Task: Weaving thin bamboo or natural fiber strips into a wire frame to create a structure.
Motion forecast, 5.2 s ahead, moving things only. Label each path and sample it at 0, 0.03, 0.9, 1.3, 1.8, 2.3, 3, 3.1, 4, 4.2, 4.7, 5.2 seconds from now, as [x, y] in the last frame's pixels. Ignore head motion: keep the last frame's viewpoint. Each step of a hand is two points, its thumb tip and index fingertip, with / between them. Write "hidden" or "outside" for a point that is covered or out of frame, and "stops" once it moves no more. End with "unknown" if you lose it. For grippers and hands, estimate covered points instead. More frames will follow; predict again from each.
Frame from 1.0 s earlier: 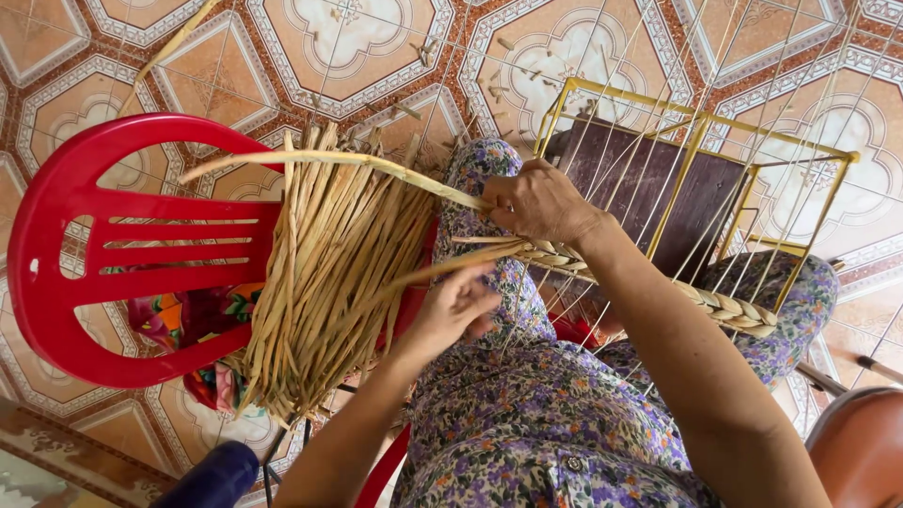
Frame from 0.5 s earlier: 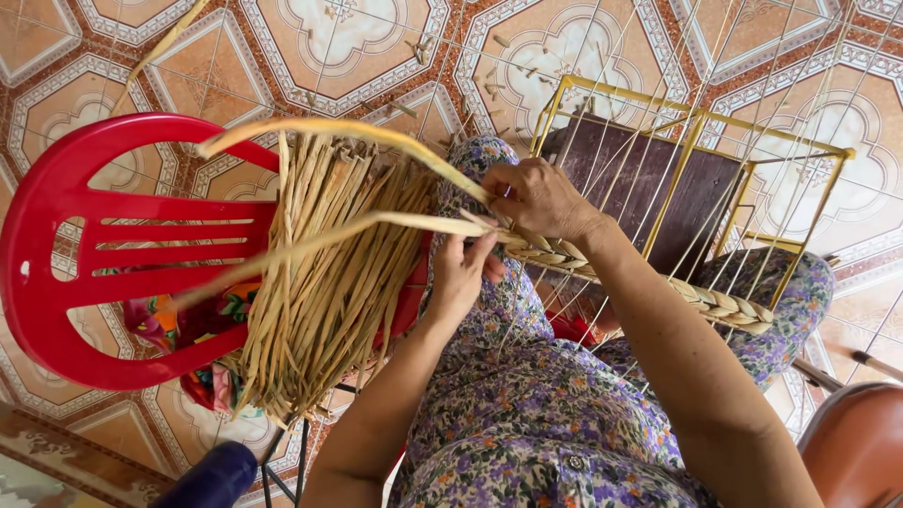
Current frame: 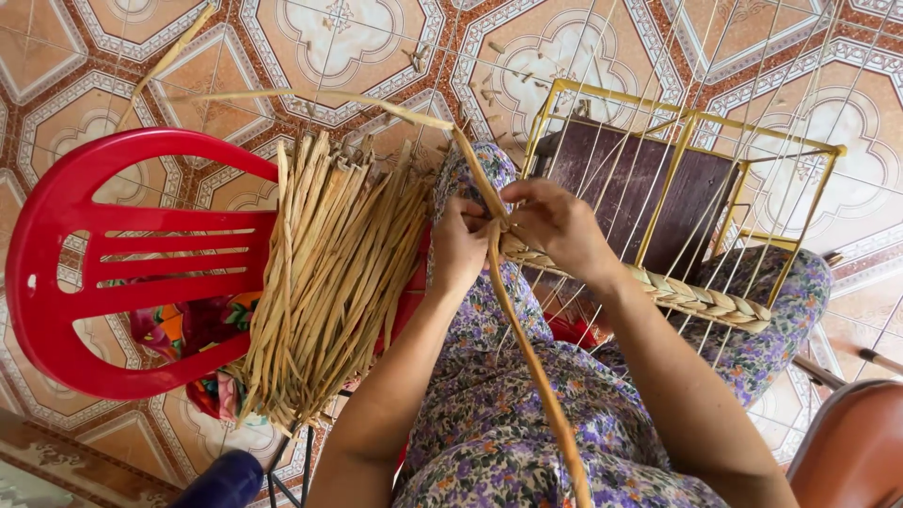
long pale dried fiber strip: [536, 370] [533, 374] [592, 329] [357, 231] [439, 190] [458, 152] [515, 135] [530, 135] [381, 131] [357, 178] [392, 209] [405, 262]
long tan dried fiber strip: [402, 113] [402, 114] [490, 164] [431, 152] [390, 185] [421, 150] [536, 200] [516, 149] [595, 373] [589, 379] stops
left hand: [501, 219]/[485, 212] [501, 218]/[487, 214] [497, 220]/[488, 209] [489, 245]/[491, 237] [470, 234]/[479, 228] [489, 202]/[495, 203] [506, 222]/[496, 214] [505, 235]/[494, 224] [442, 186]/[449, 176] [447, 207]/[455, 190] [529, 243]/[521, 208] [529, 222]/[525, 210]
right hand: [522, 216]/[505, 202] [530, 211]/[517, 196] [503, 230]/[488, 202] [471, 198]/[468, 198] [526, 208]/[521, 201] [525, 219]/[528, 207] [548, 216]/[544, 217] [541, 228]/[536, 214] [622, 407]/[587, 406] [618, 299]/[600, 287] [558, 238]/[553, 231] [548, 231]/[549, 212]

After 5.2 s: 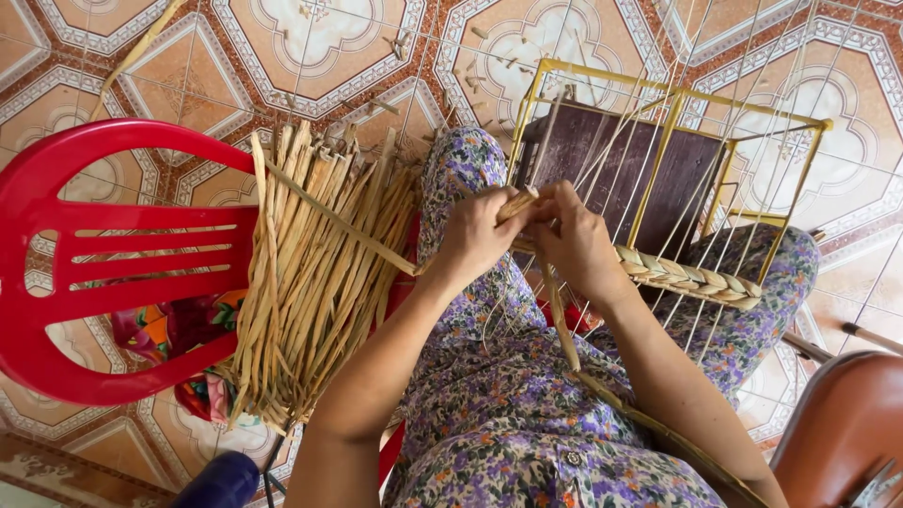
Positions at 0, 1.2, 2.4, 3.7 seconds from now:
long pale dried fiber strip: [395, 258] [416, 241] [467, 296] [440, 315]
long tan dried fiber strip: [578, 370] [472, 265] [510, 141] [493, 306]
left hand: [519, 214]/[514, 202] [492, 192]/[487, 192] [532, 193]/[531, 194] [488, 259]/[479, 255]
right hand: [537, 222]/[538, 203] [555, 220]/[548, 220] [562, 217]/[560, 218] [573, 258]/[556, 249]

